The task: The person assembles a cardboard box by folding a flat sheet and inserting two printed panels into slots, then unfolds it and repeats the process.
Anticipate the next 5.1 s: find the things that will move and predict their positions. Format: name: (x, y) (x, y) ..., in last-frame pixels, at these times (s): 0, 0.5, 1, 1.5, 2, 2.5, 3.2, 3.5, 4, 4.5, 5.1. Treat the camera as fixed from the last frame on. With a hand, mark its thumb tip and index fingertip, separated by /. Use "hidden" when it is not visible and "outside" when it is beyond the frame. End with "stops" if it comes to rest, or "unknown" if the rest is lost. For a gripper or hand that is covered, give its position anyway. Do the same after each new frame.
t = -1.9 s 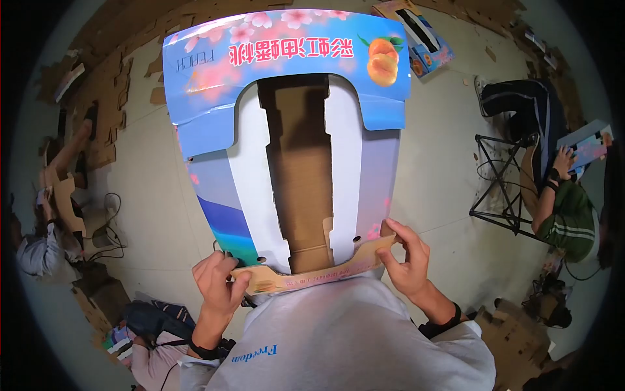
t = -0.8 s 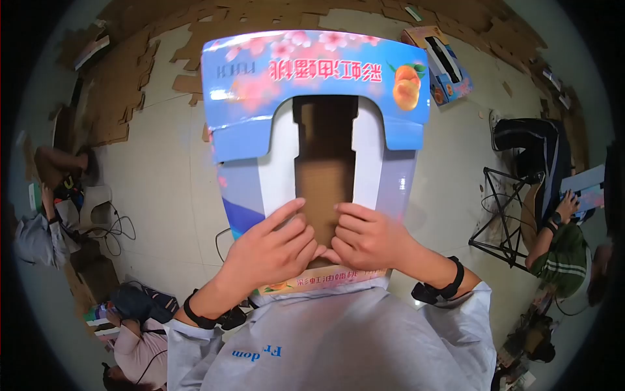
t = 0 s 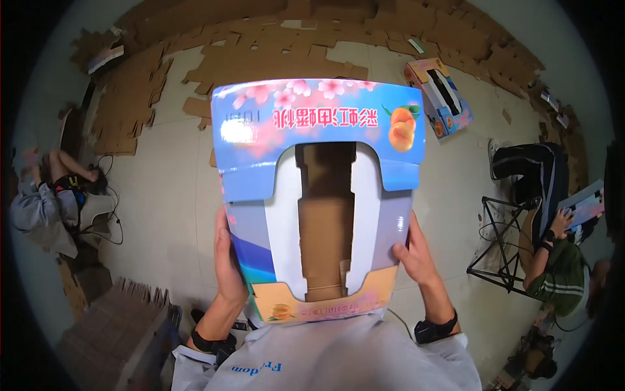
printed peach cardboard box: (320, 200) (424, 154) (458, 86) stops
printed peach cardboard box: (269, 59) (269, 59) (269, 59) (269, 59) (239, 52) (272, 73) (258, 126) (251, 122) (301, 112) (307, 124) (316, 130)
left hand: (220, 227)/(228, 198) (278, 196)/(294, 180) (273, 198)/(285, 184) (252, 215)/(265, 198) (247, 221)/(260, 202) (264, 197)/(267, 178) (351, 197)/(330, 164) (328, 160)/(312, 118) (268, 184)/(266, 163) (250, 263)/(250, 241) (273, 275)/(285, 249)
right hand: (391, 245)/(397, 202) (470, 183)/(447, 182) (395, 144)/(393, 142) (322, 143)/(320, 144) (294, 108)/(297, 114) (322, 115)/(300, 117) (207, 268)/(212, 278) (222, 273)/(227, 284) (418, 207)/(449, 192) (362, 262)/(375, 238) (415, 252)/(437, 220)

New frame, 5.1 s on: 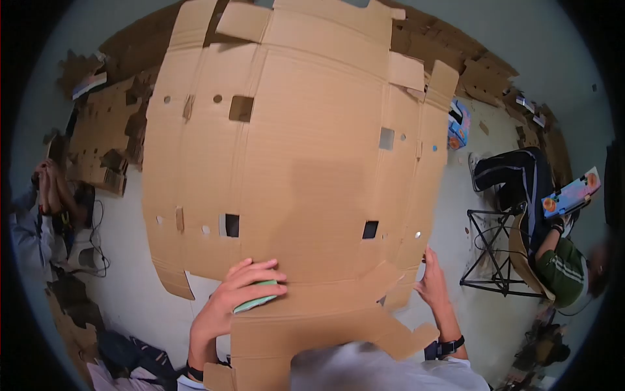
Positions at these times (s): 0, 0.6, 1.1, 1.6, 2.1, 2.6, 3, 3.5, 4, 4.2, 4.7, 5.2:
printed peach cardboard box: (308, 171) (318, 176) (320, 177) (298, 161) (292, 158) (281, 176) (307, 178) (349, 174) (361, 168) (383, 163) (377, 168) (346, 205)
left hand: (276, 317)/(285, 291) (273, 318)/(281, 305) (280, 310)/(288, 295) (273, 295)/(274, 269) (239, 305)/(240, 296) (198, 289)/(154, 278) (247, 303)/(274, 295) (280, 321)/(300, 297) (284, 276)/(228, 203) (293, 278)/(250, 213) (269, 222)/(252, 189) (284, 326)/(253, 294)
right hand: (409, 275)/(428, 243) (433, 265)/(448, 241) (361, 301)/(372, 293) (376, 237)/(412, 192) (389, 218)/(400, 184) (387, 219)/(401, 186) (384, 225)/(398, 187) (382, 225)/(397, 187) (439, 204)/(412, 192) (436, 223)/(419, 199) (409, 211)/(408, 193) (398, 288)/(404, 269)

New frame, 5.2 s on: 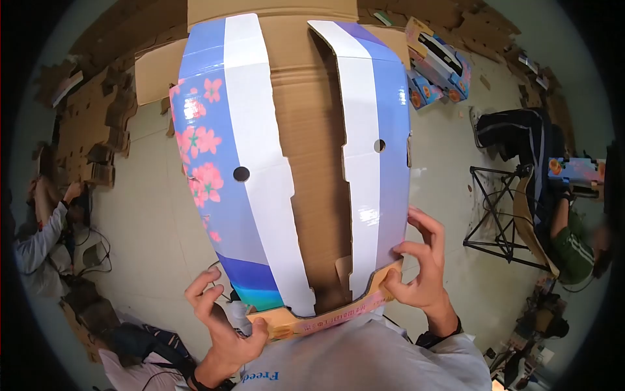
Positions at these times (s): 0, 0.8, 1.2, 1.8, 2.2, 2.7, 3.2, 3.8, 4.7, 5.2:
printed peach cardboard box: (312, 176) (300, 187) (303, 194) (303, 194) (284, 217) (305, 216) (307, 214) (304, 222) (313, 215) (315, 220)
left hand: (262, 315)/(223, 285) (261, 142)/(231, 104) (245, 125)/(221, 116) (177, 78)/(190, 58) (112, 116)/(149, 103) (179, 156)/(189, 112) (188, 133)/(198, 109) (165, 278)/(175, 266) (270, 337)/(271, 317) (259, 322)/(221, 271)
right hand: (391, 267)/(397, 246) (335, 122)/(356, 82) (352, 111)/(368, 91) (356, 33)/(348, 11) (462, 77)/(391, 71) (389, 115)/(404, 118) (399, 122)/(396, 113) (417, 222)/(420, 197) (388, 302)/(396, 278) (389, 295)/(398, 276)

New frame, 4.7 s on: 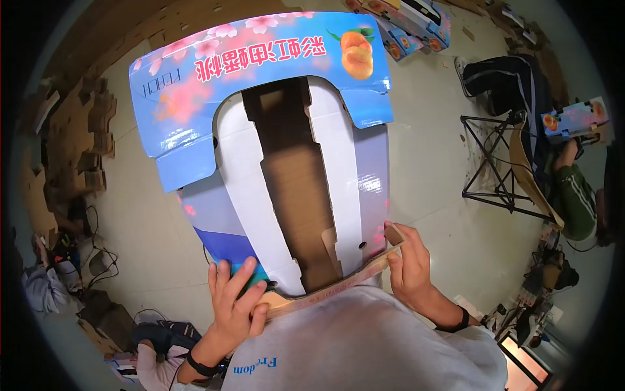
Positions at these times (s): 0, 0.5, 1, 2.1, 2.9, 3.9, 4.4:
printed peach cardboard box: (285, 161) (290, 163) (287, 155) (289, 162) (289, 167) (433, 50) (460, 27)
left hand: (264, 305)/(261, 282) (250, 288)/(207, 240) (297, 262)/(287, 249) (275, 234)/(266, 180) (215, 242)/(186, 199) (188, 168)/(197, 154) (186, 178)/(197, 164)
right hand: (386, 254)/(390, 226) (386, 245)/(392, 223) (320, 239)/(334, 236) (324, 209)/(311, 158) (371, 232)/(367, 176) (454, 67)/(439, 59) (300, 61)/(300, 66)

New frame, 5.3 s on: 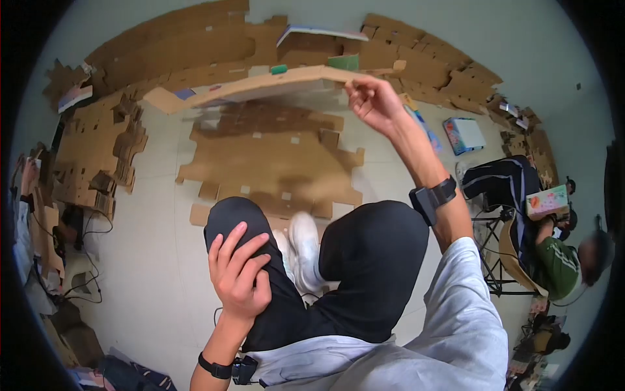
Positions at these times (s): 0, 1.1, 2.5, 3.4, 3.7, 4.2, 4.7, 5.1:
printed peach cardboard box: (278, 83) (335, 262) (297, 227) (302, 232) (307, 238) (297, 243) (290, 241) (291, 243)
left hand: (253, 268)/(264, 264) (301, 332)/(305, 321) (269, 318)/(244, 288) (299, 310)/(299, 288) (305, 315)/(304, 293) (298, 315)/(297, 293) (234, 332)/(234, 321) (245, 311)/(216, 284)
right hand: (357, 80)/(373, 90) (327, 378)/(312, 369) (354, 296)/(343, 282) (396, 270)/(399, 246) (403, 255)/(400, 246) (339, 290)/(340, 288) (346, 278)/(358, 241) (343, 285)/(344, 256)

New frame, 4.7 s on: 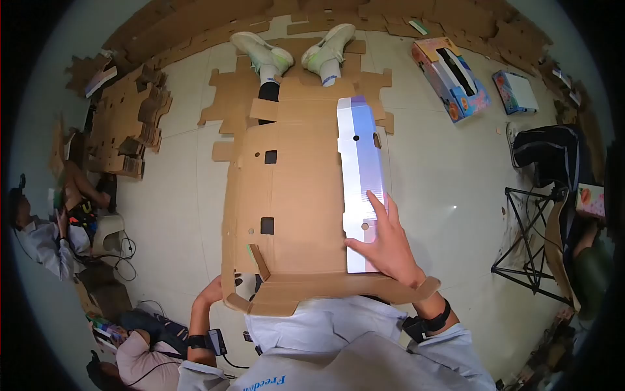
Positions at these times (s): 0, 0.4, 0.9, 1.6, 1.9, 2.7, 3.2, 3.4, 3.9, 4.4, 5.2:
printed peach cardboard box: (308, 193) (299, 194) (320, 192) (325, 185) (324, 188) (328, 197) (333, 200) (330, 203) (339, 203) (348, 195) (347, 188)
left hand: (237, 287)/(240, 276) (228, 265)/(207, 234) (310, 271)/(314, 242) (283, 240)/(255, 203) (286, 243)/(261, 204) (275, 224)/(272, 206) (285, 227)/(282, 211) (282, 212)/(274, 196) (323, 125)/(306, 121) (328, 103)/(310, 104) (245, 60)/(275, 56)
right hand: (351, 241)/(370, 194) (346, 248)/(351, 212) (361, 223)/(379, 186) (399, 201)/(390, 188) (381, 215)/(387, 195) (382, 228)/(386, 219) (348, 136)/(356, 113) (335, 133)/(347, 115) (366, 114)/(368, 113) (408, 121)/(389, 124) (406, 56)/(400, 43)

